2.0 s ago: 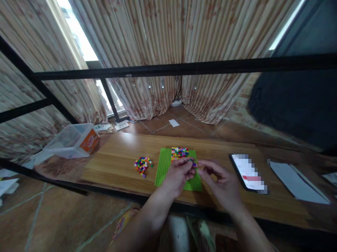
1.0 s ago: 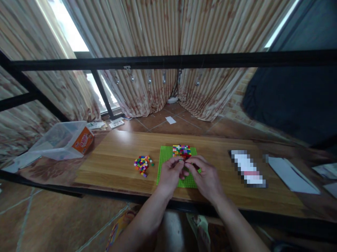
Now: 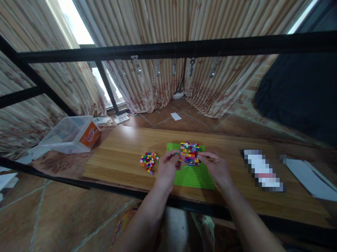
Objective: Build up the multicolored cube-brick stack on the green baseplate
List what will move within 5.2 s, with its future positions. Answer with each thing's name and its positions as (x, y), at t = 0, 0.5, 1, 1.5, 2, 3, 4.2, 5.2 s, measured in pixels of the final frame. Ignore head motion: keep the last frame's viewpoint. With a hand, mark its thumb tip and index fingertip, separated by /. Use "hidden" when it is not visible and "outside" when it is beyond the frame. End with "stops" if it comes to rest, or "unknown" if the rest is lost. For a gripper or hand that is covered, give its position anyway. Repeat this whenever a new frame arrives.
left hand: (181, 155)/(180, 153) (181, 157)/(182, 154) (185, 160)/(187, 156) (191, 161)/(194, 158) (193, 162)/(195, 161) (194, 162)/(196, 165) (194, 164)/(196, 163) (185, 159)/(182, 155)
right hand: (197, 155)/(198, 155) (195, 154)/(199, 153) (193, 153)/(199, 153) (208, 148)/(207, 150) (193, 161)/(187, 159) (192, 164)/(186, 164) (193, 162)/(186, 162) (202, 156)/(199, 155)

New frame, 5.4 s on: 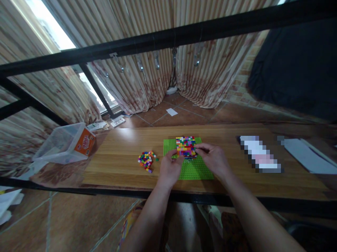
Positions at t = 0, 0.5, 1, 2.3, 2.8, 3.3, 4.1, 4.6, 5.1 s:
left hand: (183, 156)/(182, 152) (184, 156)/(183, 152) (184, 157)/(182, 151) (154, 160)/(158, 160) (181, 153)/(181, 153) (190, 152)/(189, 153) (181, 153)/(181, 151) (181, 154)/(183, 152) (193, 152)/(194, 152)
right hand: (196, 149)/(193, 148) (195, 148)/(194, 147) (195, 147)/(196, 145) (203, 143)/(204, 141) (188, 155)/(185, 155) (191, 154)/(186, 156) (197, 148)/(196, 149) (198, 147)/(196, 148) (195, 150)/(193, 149)

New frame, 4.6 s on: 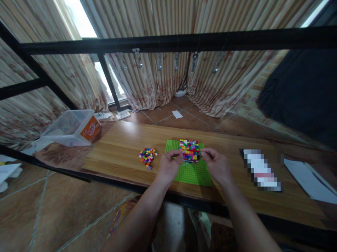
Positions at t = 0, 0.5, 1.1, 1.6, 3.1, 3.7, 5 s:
green baseplate with multicolored brick stack: (187, 161) (187, 161) (187, 161) (187, 161) (187, 161) (187, 161) (187, 168)
left hand: (184, 156)/(185, 154) (196, 156)/(196, 156) (199, 156)/(196, 157) (199, 158)/(194, 159) (187, 159)/(187, 155) (189, 161)/(188, 155) (180, 151)/(178, 149)
right hand: (201, 152)/(199, 153) (199, 154)/(197, 153) (196, 155)/(193, 153) (194, 159)/(191, 155) (198, 154)/(200, 152) (198, 154)/(201, 153) (203, 150)/(203, 149)

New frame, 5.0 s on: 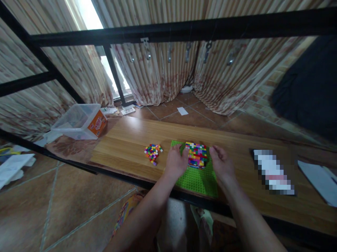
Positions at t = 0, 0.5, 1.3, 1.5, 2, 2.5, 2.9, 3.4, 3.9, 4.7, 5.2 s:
left hand: (186, 148)/(183, 146) (192, 152)/(187, 141) (193, 152)/(189, 142) (193, 151)/(189, 142) (191, 149)/(188, 143) (189, 147)/(187, 137) (194, 148)/(195, 140) (158, 131)/(158, 128) (163, 134)/(161, 131) (177, 139)/(176, 138) (182, 144)/(184, 143)
right hand: (210, 148)/(210, 147) (200, 149)/(202, 143) (201, 149)/(202, 143) (199, 148)/(204, 143) (196, 148)/(204, 142) (206, 144)/(207, 141) (205, 146)/(202, 143) (165, 163)/(162, 162) (157, 163)/(156, 161) (175, 155)/(172, 156) (179, 160)/(176, 161)

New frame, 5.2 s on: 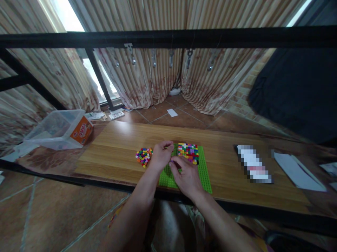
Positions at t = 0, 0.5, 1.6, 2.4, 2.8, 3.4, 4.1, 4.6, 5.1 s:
small purple cube brick: (171, 162) (174, 159) (180, 159) hidden hidden hidden hidden hidden hidden
left hand: (173, 146)/(175, 145) (175, 147)/(178, 147) (176, 157)/(179, 160) (177, 158)/(182, 156) (181, 159)/(181, 160) (182, 158)/(181, 161) (182, 158)/(180, 161) (179, 158)/(180, 157) (184, 157)/(180, 160)
right hand: (171, 162)/(168, 164) (175, 160)/(170, 160) (181, 157)/(181, 159) (182, 157)/(182, 159) (183, 157)/(182, 160) (183, 157)/(182, 160) (183, 157)/(182, 162) (185, 156)/(185, 158) (187, 154)/(185, 156)

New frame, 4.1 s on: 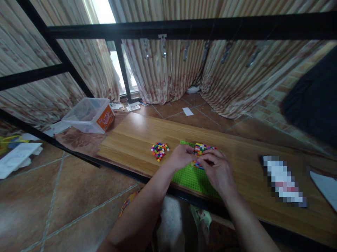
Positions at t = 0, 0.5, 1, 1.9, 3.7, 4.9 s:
left hand: (198, 158)/(196, 161) (196, 157)/(197, 157) (201, 157)/(196, 159) (191, 143)/(190, 149) unknown
right hand: (200, 157)/(198, 162) (203, 156)/(201, 158) (205, 155)/(202, 156) (200, 153)/(198, 152) (167, 157)/(163, 155) (179, 153)/(176, 149)

